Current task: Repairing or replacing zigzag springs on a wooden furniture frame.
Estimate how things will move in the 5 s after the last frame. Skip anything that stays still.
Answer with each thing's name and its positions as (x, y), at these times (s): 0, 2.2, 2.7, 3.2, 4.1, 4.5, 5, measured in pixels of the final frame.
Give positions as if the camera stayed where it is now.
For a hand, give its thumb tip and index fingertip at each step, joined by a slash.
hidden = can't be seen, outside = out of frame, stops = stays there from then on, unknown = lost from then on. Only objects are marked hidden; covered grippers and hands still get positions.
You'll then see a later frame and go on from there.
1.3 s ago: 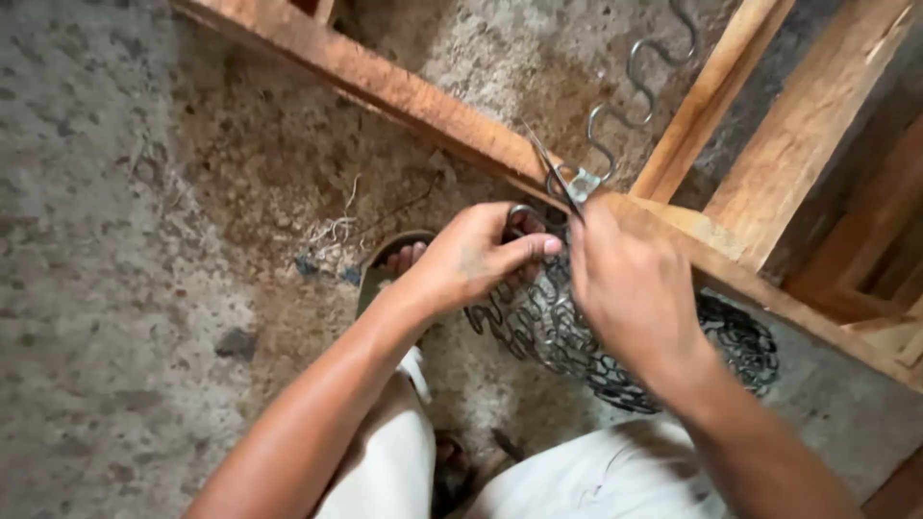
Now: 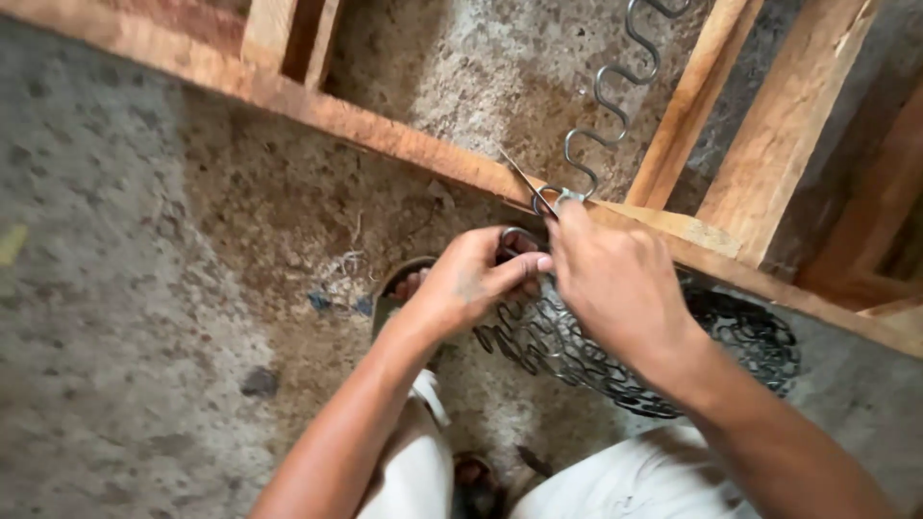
dark hacksaw blade: (535, 192) hidden hidden hidden (542, 221) (513, 185) (553, 228)
left hand: (546, 263)/(537, 272) (529, 264)/(523, 269) (528, 267)/(522, 272) (529, 268)/(522, 272) (508, 207)/(495, 285) (523, 246)/(514, 279) (526, 258)/(515, 272)

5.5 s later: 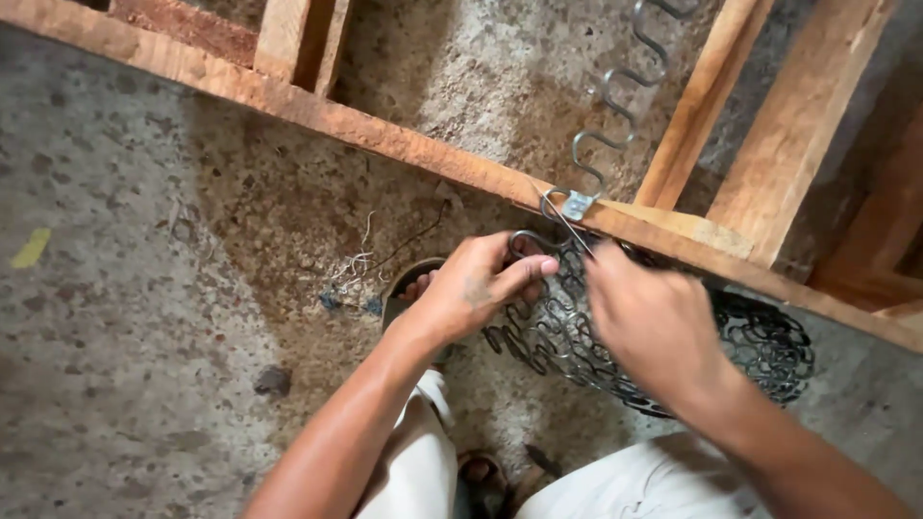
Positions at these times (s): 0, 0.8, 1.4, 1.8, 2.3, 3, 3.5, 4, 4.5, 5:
dark hacksaw blade: (574, 234) (553, 206) (579, 235) (545, 195) (570, 220) (551, 201) (540, 192) (544, 186) (579, 227) (581, 227)
left hand: (552, 264)/(539, 275) (550, 268)/(535, 272) (549, 265)/(533, 274) (549, 267)/(535, 272) (551, 263)/(535, 268) (548, 263)/(537, 265) (550, 259)/(536, 263) (548, 259)/(534, 259) (548, 254)/(532, 261) (550, 252)/(535, 254)
right hand: (573, 253)/(590, 262) (568, 250)/(585, 257) (577, 259)/(593, 265) (573, 253)/(588, 257) (583, 261)/(599, 266) (573, 249)/(591, 255) (568, 238)/(585, 242) (572, 249)/(590, 250) (582, 253)/(595, 254) (583, 249)/(601, 255)

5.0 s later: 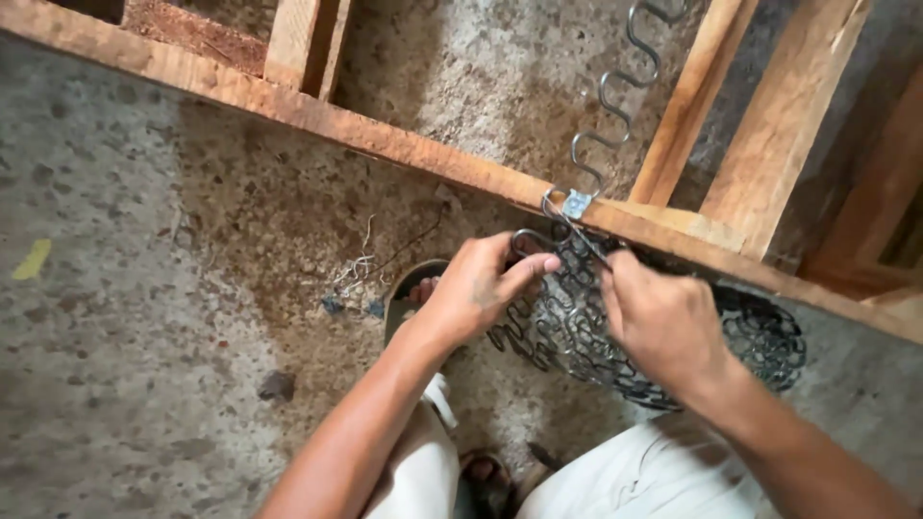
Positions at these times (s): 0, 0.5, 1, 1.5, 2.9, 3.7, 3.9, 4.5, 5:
dark hacksaw blade: (581, 235) (639, 240) (652, 167) (671, 107) (677, 123) (635, 89) (709, 93) (541, 165) (505, 193)
left hand: (553, 260)/(537, 262) (552, 261)/(539, 270) (544, 267)/(530, 272) (514, 241)/(505, 255) unknown
right hand: (584, 256)/(601, 260) (646, 282)/(652, 272) (658, 234)/(640, 224) (652, 163)/(649, 156) (665, 161)/(660, 150) (625, 132)/(637, 111) (678, 170)/(696, 140) (568, 218)/(576, 181) (547, 227)/(548, 206)

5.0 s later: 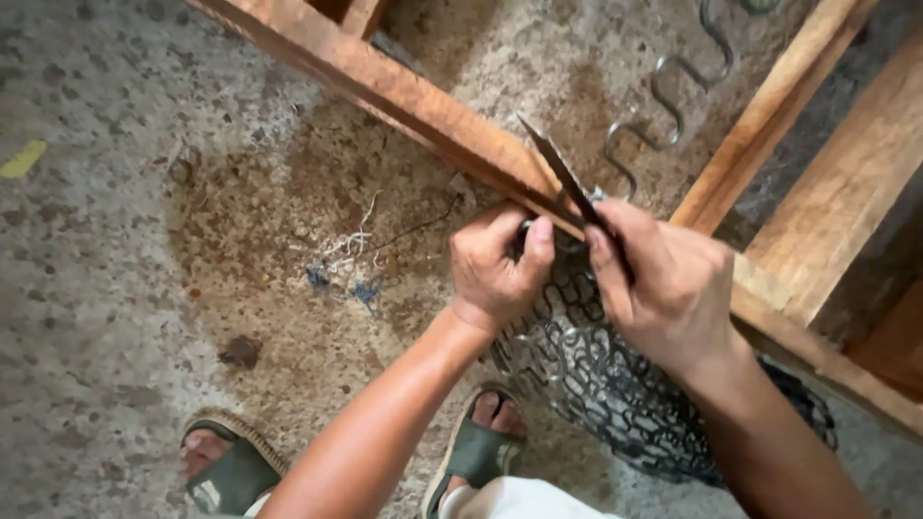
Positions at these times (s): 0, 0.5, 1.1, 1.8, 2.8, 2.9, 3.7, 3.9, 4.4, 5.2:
dark hacksaw blade: (567, 179) (587, 196) (586, 187) (608, 229) (584, 183) (583, 177) (573, 171) (598, 219) (603, 241) (578, 194)
left hand: (555, 222)/(544, 223) (571, 231)/(559, 233) (569, 222)/(538, 250) stops
right hand: (604, 225)/(613, 200) (608, 243)/(619, 215) (613, 257)/(621, 247) (616, 263)/(625, 257) (608, 255)/(620, 249) (607, 253)/(619, 252) (601, 249)/(610, 234) (605, 262)/(618, 242) (604, 265)/(614, 247) (598, 263)/(608, 255)

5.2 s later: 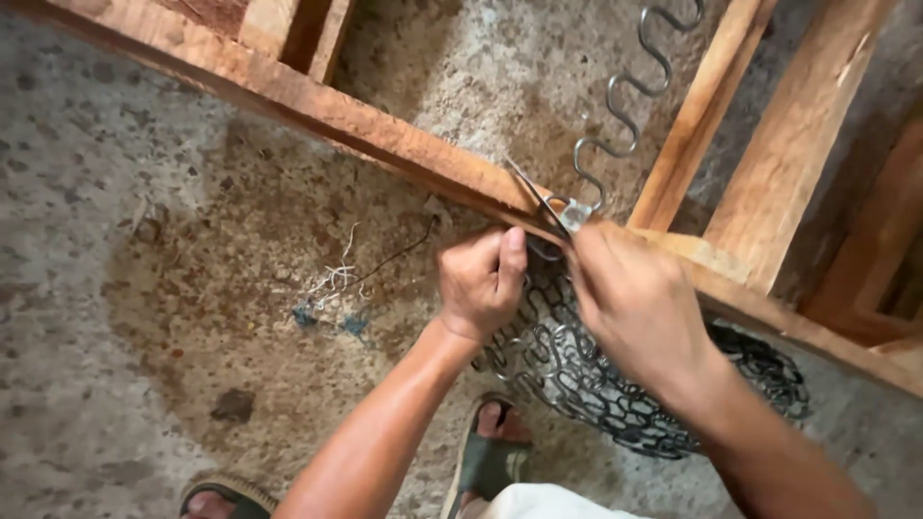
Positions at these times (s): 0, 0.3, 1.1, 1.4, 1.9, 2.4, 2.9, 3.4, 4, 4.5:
dark hacksaw blade: (544, 202) (567, 235) (563, 239) (567, 240) (544, 207) (531, 175) (548, 209) (597, 222) (672, 253) (565, 242)
left hand: (521, 234)/(509, 260) (523, 231)/(510, 259) (523, 234)/(511, 260) (519, 231)/(510, 256) (517, 235)/(511, 256) (516, 233)/(508, 257) (516, 239)/(505, 265) (516, 237)/(503, 265) (532, 255)/(515, 258) (525, 250)/(505, 266)
right hand: (571, 264)/(579, 256) (575, 265)/(583, 256) (570, 269)/(582, 269) (574, 274)/(588, 275) (563, 262)/(575, 261) (566, 253)/(580, 250) (567, 265)/(582, 267) (602, 263)/(613, 260) (660, 298)/(671, 269) (590, 284)/(596, 247)

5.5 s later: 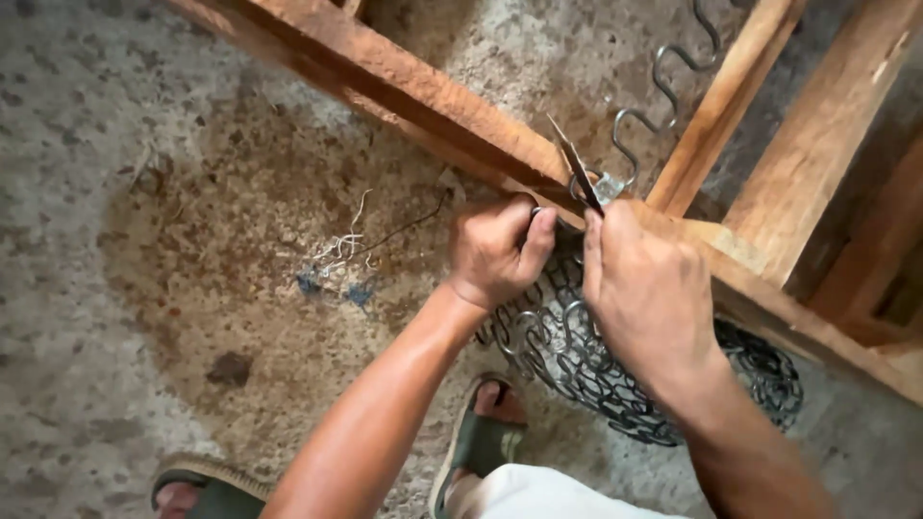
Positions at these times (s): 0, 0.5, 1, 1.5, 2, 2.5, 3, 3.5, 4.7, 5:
dark hacksaw blade: (578, 172) (579, 183) (598, 230) (595, 230) (570, 184) (571, 191) (740, 278) (627, 180) (576, 188) (579, 197)
right hand: (586, 230)/(608, 250) (591, 245)/(609, 260) (601, 256)/(613, 253) (591, 253)/(611, 267) (584, 243)/(605, 257) (591, 250)/(610, 263) (709, 324)/(688, 299) (628, 246)/(648, 210) (588, 232)/(601, 238) (592, 238)/(601, 235)

